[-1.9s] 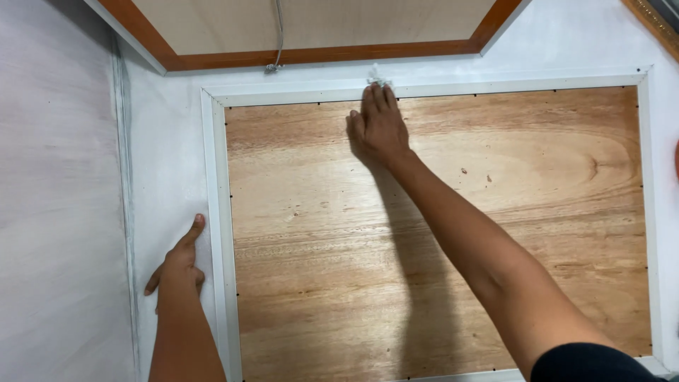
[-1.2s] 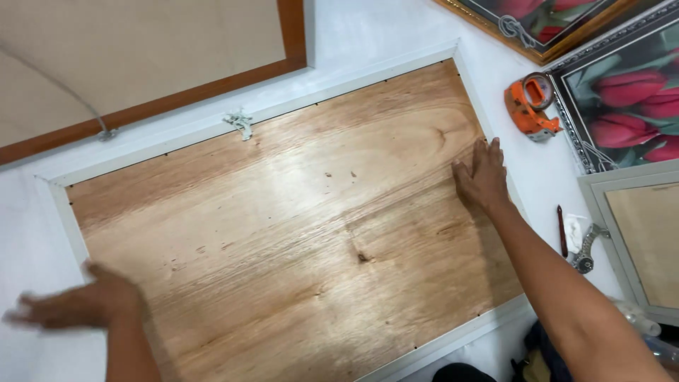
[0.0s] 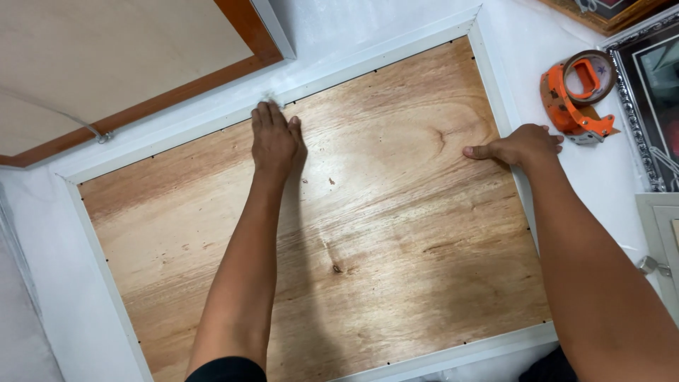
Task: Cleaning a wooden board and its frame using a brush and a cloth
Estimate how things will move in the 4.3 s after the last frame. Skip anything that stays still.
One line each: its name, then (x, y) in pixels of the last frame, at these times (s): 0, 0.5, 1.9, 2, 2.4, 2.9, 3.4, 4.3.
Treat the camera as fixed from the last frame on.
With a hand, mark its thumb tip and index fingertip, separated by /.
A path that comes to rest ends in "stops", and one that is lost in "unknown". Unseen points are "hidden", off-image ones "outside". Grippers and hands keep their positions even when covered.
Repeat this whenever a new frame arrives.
small crumpled white wad: (269, 100) (342, 73) (471, 27) (475, 34) (475, 44) (477, 75) (486, 107) (564, 319)
left hand: (297, 118)/(273, 104) (374, 92)/(340, 77) (491, 58)/(469, 28) (487, 59)/(468, 33) (469, 52)/(468, 27) (499, 118)/(487, 98) (519, 153)/(511, 119) (588, 376)/(596, 340)
right hand: (468, 157)/(536, 144) (469, 153)/(545, 131) (459, 159)/(541, 137) (458, 158)/(541, 135) (459, 157)/(545, 135) (482, 165)/(551, 136) (515, 232)/(566, 186) outside/(668, 356)

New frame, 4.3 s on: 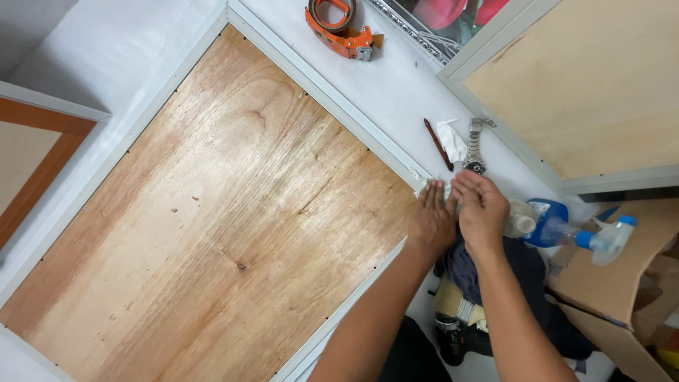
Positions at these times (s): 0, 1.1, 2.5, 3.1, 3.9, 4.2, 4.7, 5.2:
small crumpled white wad: (424, 185) (420, 209) stops
dark navy cloth with printed lettering: (518, 278) (518, 278) (464, 285) outside outside outside outside outside
left hand: (454, 215)/(451, 187) (412, 297)/(401, 307) (410, 301)/(402, 278) outside/(453, 361) outside outside outside outside
right hand: (465, 189)/(463, 169) (471, 243)/(471, 236) (446, 277)/(455, 266) (510, 373)/(508, 371) outside outside outside outside

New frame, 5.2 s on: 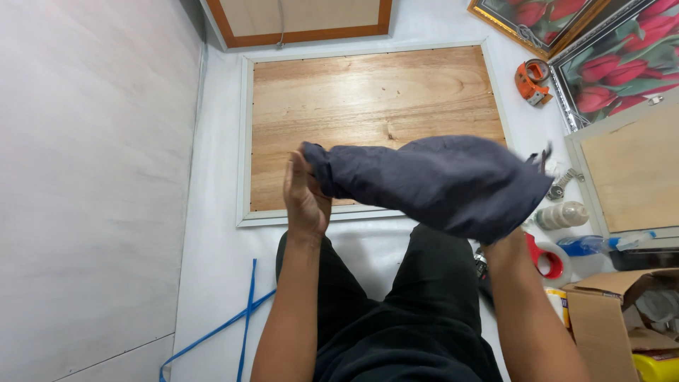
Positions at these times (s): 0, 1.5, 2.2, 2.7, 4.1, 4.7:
dark navy cloth with printed lettering: (435, 185) (462, 197) (376, 202) (251, 226) (240, 160) (247, 108)
left hand: (301, 155)/(314, 157) (382, 220)/(351, 206) (251, 210)/(215, 209) (223, 189)/(195, 203) (210, 143)/(193, 183) (222, 127)/(196, 168)
right hand: (493, 149)/(471, 149) (455, 209)/(461, 204) (367, 222)/(377, 210) (260, 238)/(251, 231) (238, 168)/(235, 166) (248, 125)/(245, 123)

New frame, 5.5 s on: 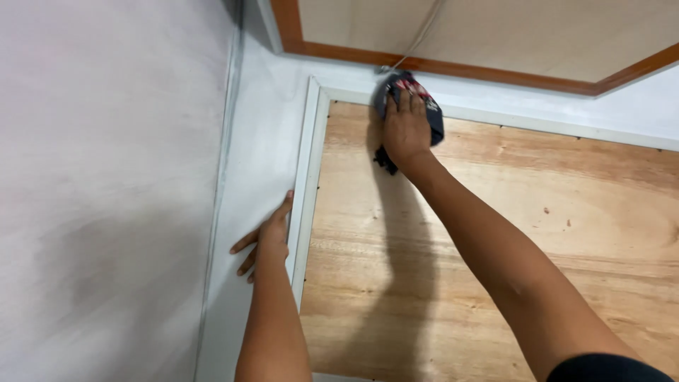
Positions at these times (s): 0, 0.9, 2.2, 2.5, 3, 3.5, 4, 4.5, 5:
dark navy cloth with printed lettering: (408, 106) (523, 126) outside (619, 250) (638, 159) outside outside outside outside
left hand: (290, 188)/(229, 253) (277, 190)/(220, 225) (265, 198)/(265, 180) (545, 238)/(528, 186) (610, 180)/(621, 143) outside outside outside outside
right hand: (394, 118)/(392, 97) (501, 140)/(503, 121) (646, 211)/(650, 178) outside outside outside outside outside outside

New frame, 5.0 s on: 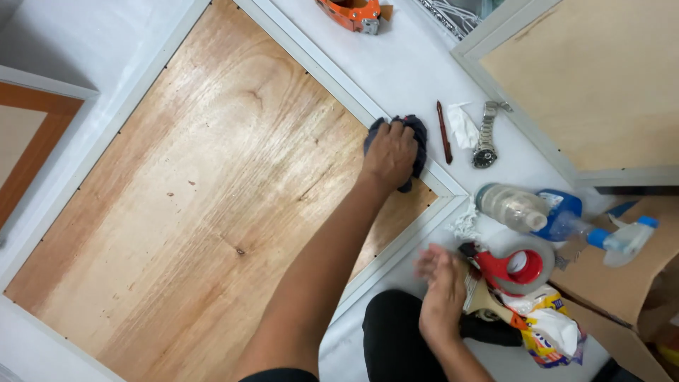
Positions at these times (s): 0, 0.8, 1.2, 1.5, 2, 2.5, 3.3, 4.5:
dark navy cloth with printed lettering: (400, 143) (337, 294) (305, 340) (330, 189) outside (56, 317) (196, 287) (320, 376)
left hand: (407, 148)/(401, 147) (328, 315)/(335, 293) (312, 367)/(279, 331) (171, 371)/(128, 381) (80, 356)/outside (92, 346)/outside (93, 347)/outside outside
right hand: (443, 257)/(427, 244) (383, 308)/(369, 308) (304, 310)/(302, 303) (318, 209)/(330, 183) (132, 369)/(129, 367) (87, 301)/(61, 303) (217, 284)/(206, 280) (293, 376)/(312, 367)

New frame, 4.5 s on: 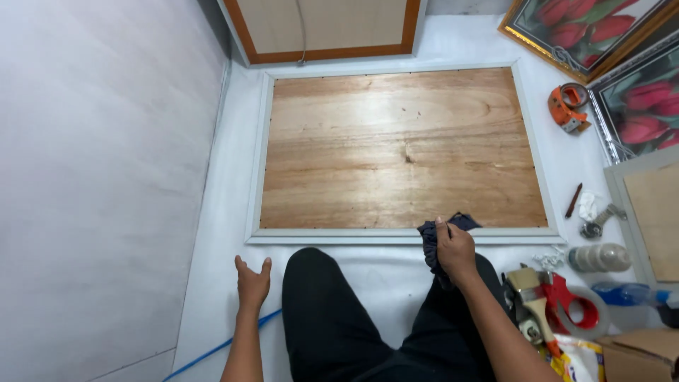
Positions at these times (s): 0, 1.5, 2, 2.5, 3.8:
dark navy cloth with printed lettering: (443, 239) (259, 181) (414, 169) (434, 175) (523, 109)
left hand: (267, 259)/(235, 258) (245, 278)/(231, 281) (237, 268)/(222, 264) unknown
right hand: (438, 218)/(434, 238) (258, 202)/(250, 173) (419, 180)/(408, 161) (439, 193)/(431, 169) (516, 121)/(524, 104)

